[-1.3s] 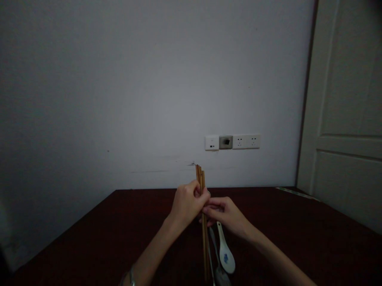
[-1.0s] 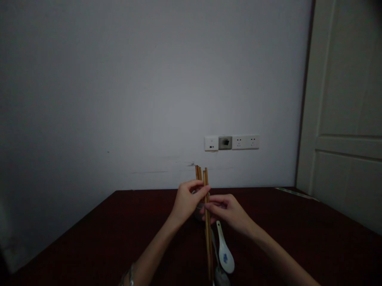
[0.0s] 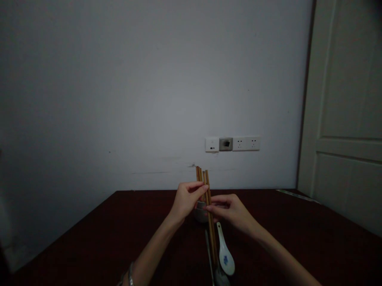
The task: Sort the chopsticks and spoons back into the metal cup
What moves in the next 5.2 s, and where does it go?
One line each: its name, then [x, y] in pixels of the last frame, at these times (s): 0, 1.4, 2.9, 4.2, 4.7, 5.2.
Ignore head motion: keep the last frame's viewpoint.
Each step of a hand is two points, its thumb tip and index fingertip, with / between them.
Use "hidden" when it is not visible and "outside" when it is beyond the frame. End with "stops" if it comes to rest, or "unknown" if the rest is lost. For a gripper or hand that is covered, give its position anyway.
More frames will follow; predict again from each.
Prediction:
pair of wooden chopsticks: [211, 226] [212, 227] [210, 231] [216, 232] stops
left hand: [210, 186]/[209, 189] [211, 189]/[210, 192] [212, 192]/[215, 194] [216, 197]/[218, 201] stops
right hand: [208, 208]/[203, 208] [209, 213]/[205, 216] [217, 182]/[212, 173] [213, 186]/[209, 181] stops

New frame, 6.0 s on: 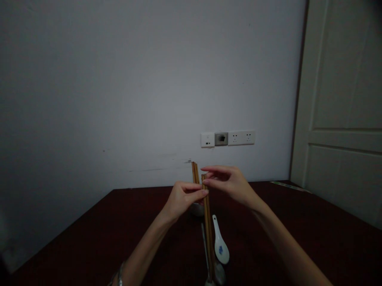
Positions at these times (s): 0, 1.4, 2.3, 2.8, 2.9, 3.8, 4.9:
pair of wooden chopsticks: [208, 226] [194, 207] [204, 172] [202, 181] [202, 182] stops
left hand: [209, 192]/[211, 196] [192, 181]/[192, 174] [172, 195]/[173, 194] [171, 197]/[172, 196] stops
right hand: [205, 183]/[201, 172] [191, 199]/[190, 199] [201, 171]/[202, 171] [199, 180]/[199, 180] [199, 181]/[199, 180] [199, 184]/[199, 184] [225, 197]/[224, 197]

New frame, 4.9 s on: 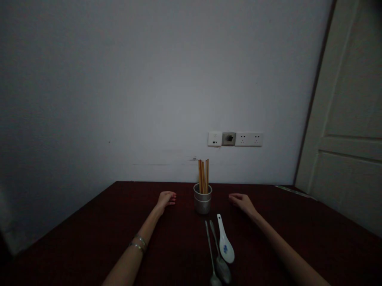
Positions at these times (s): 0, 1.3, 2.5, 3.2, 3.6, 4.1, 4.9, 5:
long thin metal spoon: [211, 255] [211, 255] [211, 255] [210, 258] [209, 258] [210, 247] [216, 232] [218, 216]
left hand: [174, 195]/[176, 195] [177, 199]/[178, 200] [210, 240]/[206, 246] [211, 242]/[210, 243] [211, 243]/[209, 247] [211, 231]/[210, 237] [219, 211]/[214, 220] [212, 199]/[211, 204]
right hand: [230, 197]/[228, 197] [233, 205]/[228, 203] [232, 205]/[227, 203] [232, 205]/[227, 203] [232, 204]/[228, 202] [228, 197]/[226, 194] [219, 191]/[217, 190] [225, 184]/[223, 182]

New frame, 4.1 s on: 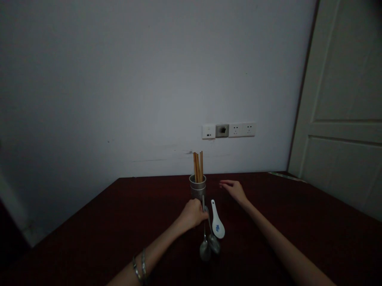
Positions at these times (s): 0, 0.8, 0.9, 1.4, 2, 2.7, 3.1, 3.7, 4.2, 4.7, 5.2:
long thin metal spoon: [204, 228] [207, 214] [210, 201] [207, 177] [191, 174] [189, 164] [193, 166] [194, 173] [194, 176] stops
left hand: [204, 214]/[203, 219] [207, 194]/[204, 203] [201, 185]/[201, 190] [210, 180]/[210, 176] [189, 164]/[191, 164] [190, 153]/[189, 154] [194, 157]/[193, 158] [192, 164]/[192, 166] [193, 169]/[193, 170] [194, 171]/[194, 173] [194, 172]/[194, 173]
right hand: [222, 184]/[220, 182] [209, 178]/[207, 178] [214, 172]/[213, 171] [222, 166]/[221, 165] [199, 196]/[200, 197] [222, 177]/[223, 180] [240, 186]/[240, 187] stops

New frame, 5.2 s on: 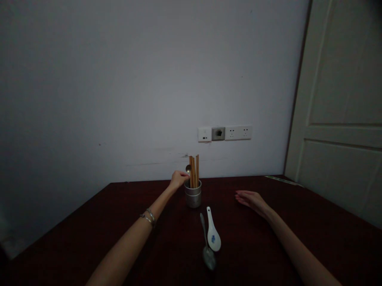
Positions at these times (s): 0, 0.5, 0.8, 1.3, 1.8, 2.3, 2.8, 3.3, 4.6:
wide metal spoon: [207, 241] [207, 241] [207, 241] [207, 241] [207, 241] [206, 242] [206, 240] [204, 239] [213, 200]
left hand: [190, 177]/[189, 178] [190, 179]/[190, 180] [184, 174]/[184, 177] [188, 187]/[185, 194] [206, 227]/[200, 232] [206, 230]/[201, 233] [205, 230]/[202, 233] [203, 228]/[201, 231] [208, 232]/[199, 234]
right hand: [238, 194]/[237, 192] [238, 194]/[237, 192] [238, 194]/[237, 192] [237, 195]/[237, 193] [237, 196]/[237, 194] [236, 196]/[236, 194] [236, 196]/[235, 194] [235, 196]/[235, 195] [217, 176]/[217, 175]

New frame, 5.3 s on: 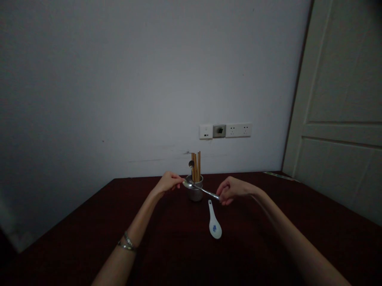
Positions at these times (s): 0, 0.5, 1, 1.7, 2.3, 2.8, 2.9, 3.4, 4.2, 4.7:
wide metal spoon: [202, 190] [194, 208] [203, 191] [202, 193] [202, 193] [195, 163] [194, 164] [194, 178] stops
left hand: [185, 180]/[183, 185] [195, 179]/[193, 183] [203, 190]/[202, 192] [204, 190]/[203, 194] [204, 192]/[202, 196] [172, 177]/[175, 185] [172, 179]/[175, 187] [172, 182]/[175, 191] [174, 184]/[176, 192] [175, 185]/[177, 193]
right hand: [221, 200]/[217, 197] [195, 236]/[193, 234] [201, 216]/[199, 214] [214, 172]/[211, 171] [205, 171]/[205, 172] [203, 145]/[202, 146] [201, 147]/[200, 148] [196, 164]/[195, 166] [197, 168]/[195, 169] [204, 164]/[204, 165]

